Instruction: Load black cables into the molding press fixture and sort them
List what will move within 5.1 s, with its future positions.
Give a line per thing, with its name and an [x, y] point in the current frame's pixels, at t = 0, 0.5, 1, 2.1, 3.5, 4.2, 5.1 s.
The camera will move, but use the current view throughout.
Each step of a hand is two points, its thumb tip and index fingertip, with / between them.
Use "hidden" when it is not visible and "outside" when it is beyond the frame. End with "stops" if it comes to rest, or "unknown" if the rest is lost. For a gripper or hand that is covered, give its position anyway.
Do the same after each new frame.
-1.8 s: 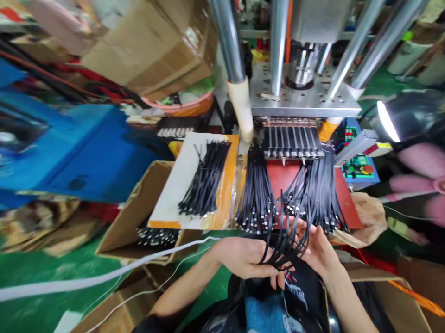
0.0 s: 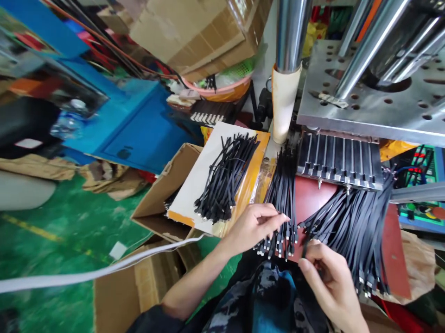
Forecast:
pair of black cables: [300, 242] [310, 246] [324, 230] [320, 180] [312, 146] [310, 150] [310, 150]
left hand: [289, 217]/[279, 233] [304, 272]/[292, 288] [343, 217]/[341, 222] [314, 146]/[312, 147] [317, 148]/[316, 136] [283, 200]/[274, 207] [328, 285]/[310, 292]
right hand: [299, 262]/[305, 276] [313, 241]/[302, 242] [315, 246]/[304, 233] [312, 213]/[317, 225] [325, 139]/[319, 130] [354, 234]/[355, 241] [340, 239]/[329, 241]

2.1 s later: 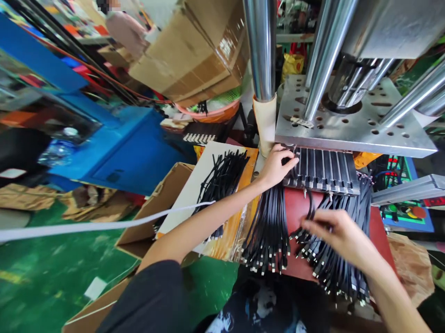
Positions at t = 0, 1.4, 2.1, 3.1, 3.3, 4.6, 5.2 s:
pair of black cables: [305, 190] [296, 159] [295, 163] stops
pair of black cables: hidden hidden hidden [320, 271] [318, 252] [313, 172] [314, 163]
left hand: [297, 158]/[295, 160] [299, 161]/[298, 149] [273, 212]/[265, 220] [319, 296]/[302, 306] [320, 255]/[318, 234] [299, 156]/[302, 145] [305, 193]/[311, 180]
right hand: [297, 221]/[304, 234] [307, 152]/[301, 144] [342, 240]/[346, 248] [324, 245]/[317, 249] [309, 250]/[313, 270] [313, 169]/[321, 177] [310, 161]/[308, 157]

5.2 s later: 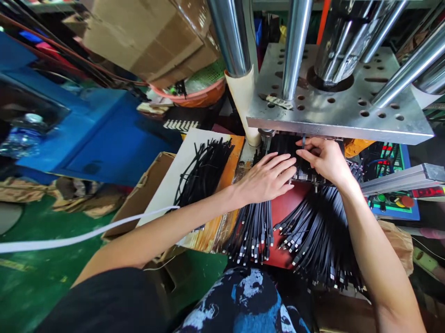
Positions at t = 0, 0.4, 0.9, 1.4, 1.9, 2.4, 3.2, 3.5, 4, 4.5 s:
pair of black cables: hidden hidden hidden hidden hidden [287, 237] [295, 240] [292, 240] [292, 225] [318, 162]
left hand: [289, 184]/[297, 171] [300, 189]/[301, 165] [298, 153]/[299, 139] [300, 136]/[295, 139] [253, 201]/[248, 208] [290, 244]/[284, 258] [304, 230]/[304, 240] [302, 233]/[301, 242] [311, 200]/[303, 211] [305, 148]/[305, 138]
right hand: [295, 151]/[294, 145] [312, 165]/[300, 154] [309, 143]/[302, 134] [308, 130]/[304, 127] [326, 228]/[332, 239] [285, 270]/[291, 292] [289, 246]/[286, 254] [292, 245]/[288, 247] [278, 244]/[284, 261] [316, 153]/[324, 165]

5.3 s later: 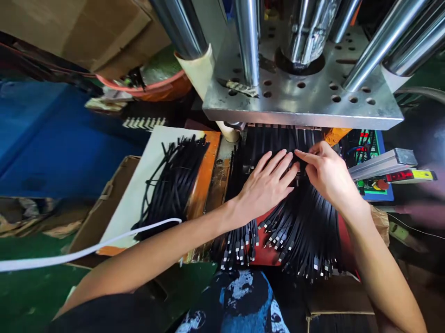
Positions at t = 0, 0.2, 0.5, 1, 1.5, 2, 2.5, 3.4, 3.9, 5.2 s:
pair of black cables: hidden hidden hidden hidden hidden hidden [286, 246] [287, 238] [294, 197] [311, 150]
left hand: [290, 188]/[297, 167] [298, 179]/[296, 154] [294, 145]/[293, 130] [264, 171]/[257, 171] [241, 202]/[230, 212] [238, 209]/[227, 225] [287, 289]/[264, 305] [300, 243]/[305, 247] [294, 145]/[291, 154] [316, 167]/[311, 143]
right hand: [306, 158]/[293, 148] [306, 151]/[294, 139] [301, 132]/[294, 128] [306, 183]/[310, 181] [308, 224]/[311, 233] [305, 253]/[305, 258] [280, 266]/[279, 269] [284, 249]/[281, 252] [290, 238]/[301, 251] [326, 157]/[311, 139]

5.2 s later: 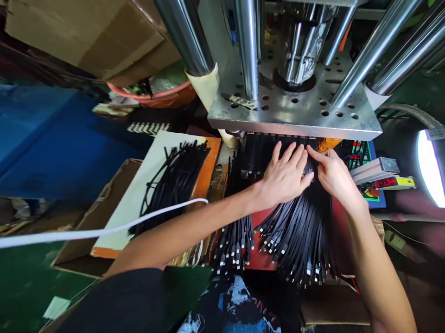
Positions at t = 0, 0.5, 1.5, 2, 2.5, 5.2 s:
pair of black cables: [308, 157] [310, 158] [304, 147] [312, 155] [312, 155] hidden
left hand: [312, 174]/[308, 151] [303, 139]/[300, 141] [222, 255]/[238, 245] [215, 268]/[222, 268] [220, 264]/[222, 271] [119, 190]/[138, 192]
right hand: [322, 164]/[308, 147] [318, 141]/[308, 128] [288, 149]/[277, 137] unknown

